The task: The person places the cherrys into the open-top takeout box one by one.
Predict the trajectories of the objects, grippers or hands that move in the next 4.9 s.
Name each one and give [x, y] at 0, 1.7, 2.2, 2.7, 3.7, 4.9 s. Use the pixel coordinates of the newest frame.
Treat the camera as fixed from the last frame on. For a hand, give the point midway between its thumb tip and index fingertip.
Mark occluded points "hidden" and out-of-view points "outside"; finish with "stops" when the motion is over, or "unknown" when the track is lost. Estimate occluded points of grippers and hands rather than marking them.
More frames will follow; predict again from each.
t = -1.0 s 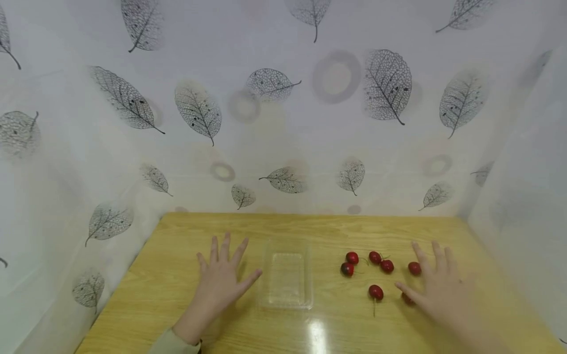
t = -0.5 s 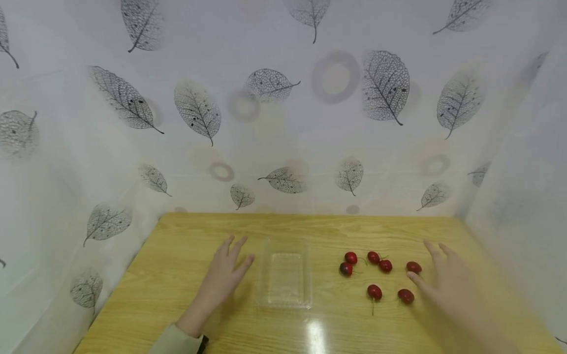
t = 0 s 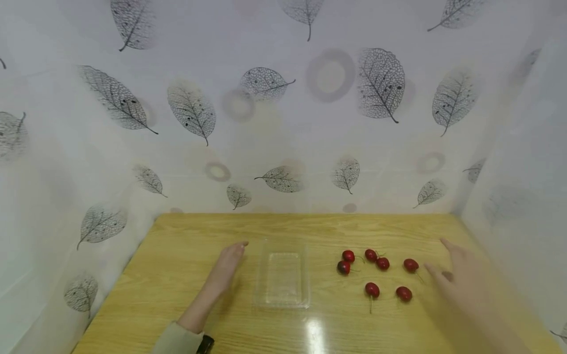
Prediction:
red cherry: [447, 277] [447, 277] [447, 277] [447, 278] [447, 275] [417, 262]
left hand: [244, 245] [258, 269] stops
right hand: [435, 248] [447, 281] unknown

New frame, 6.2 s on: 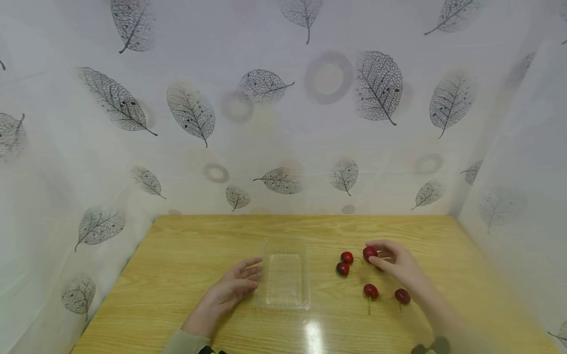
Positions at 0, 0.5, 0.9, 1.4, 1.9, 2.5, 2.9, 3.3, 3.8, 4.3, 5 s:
red cherry: [370, 254] [358, 250] [348, 248] [332, 246] [316, 248] [294, 259] [288, 266] [285, 275] [283, 283] stops
right hand: [368, 253] [356, 249] [346, 247] [330, 245] [314, 246] [292, 258] [286, 267] [283, 275] [281, 285] [280, 286] [284, 272]

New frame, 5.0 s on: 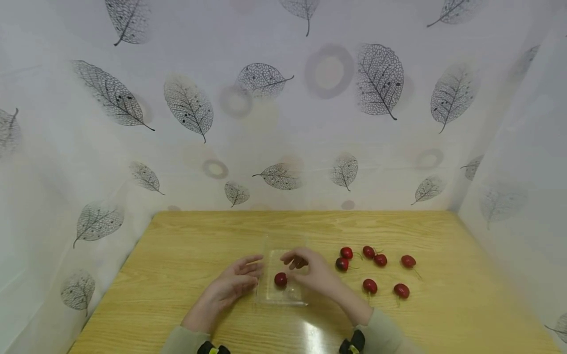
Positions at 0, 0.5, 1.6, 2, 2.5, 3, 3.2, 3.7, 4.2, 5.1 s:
right hand: [284, 268] [300, 252] [353, 241] [371, 240] [395, 242] [409, 248] [413, 251] [413, 256] [408, 260] [406, 257]

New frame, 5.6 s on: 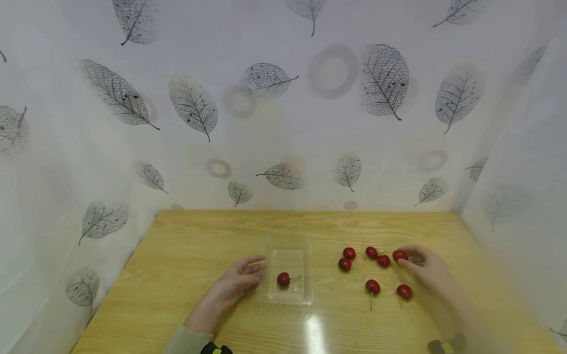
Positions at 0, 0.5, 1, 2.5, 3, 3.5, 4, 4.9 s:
red cherry: [400, 257] [379, 251] [351, 246] [297, 269] [288, 282] [280, 292] stops
right hand: [398, 256] [378, 251] [350, 246] [295, 271] [287, 283] [286, 289] [285, 284] [321, 264]

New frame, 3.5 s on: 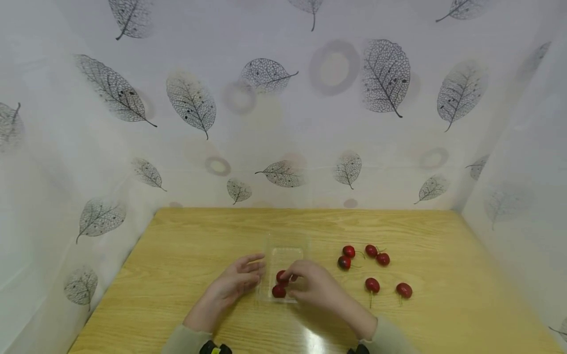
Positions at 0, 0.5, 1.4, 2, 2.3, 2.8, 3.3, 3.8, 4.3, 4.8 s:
right hand: [285, 288] [285, 283] [321, 262] [347, 257] [357, 258] [373, 262] [385, 265] [397, 272] [402, 281] [401, 287]

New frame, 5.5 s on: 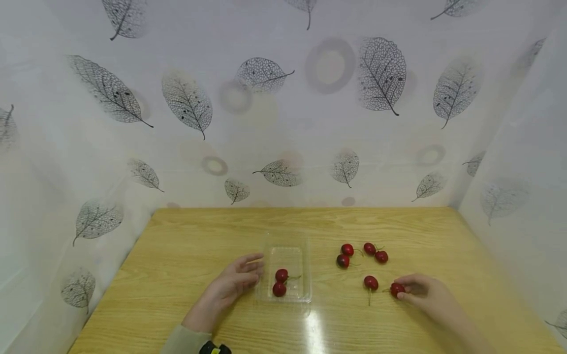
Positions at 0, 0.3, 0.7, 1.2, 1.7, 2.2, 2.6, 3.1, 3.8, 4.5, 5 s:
red cherry: [398, 290] [398, 288] [396, 285] [388, 277] [378, 271] [363, 263] [351, 259] [334, 257] [311, 262] [297, 271] [293, 277]
right hand: [396, 291] [397, 289] [396, 285] [388, 279] [377, 272] [362, 263] [350, 258] [334, 256] [311, 263] [297, 271] [292, 278]

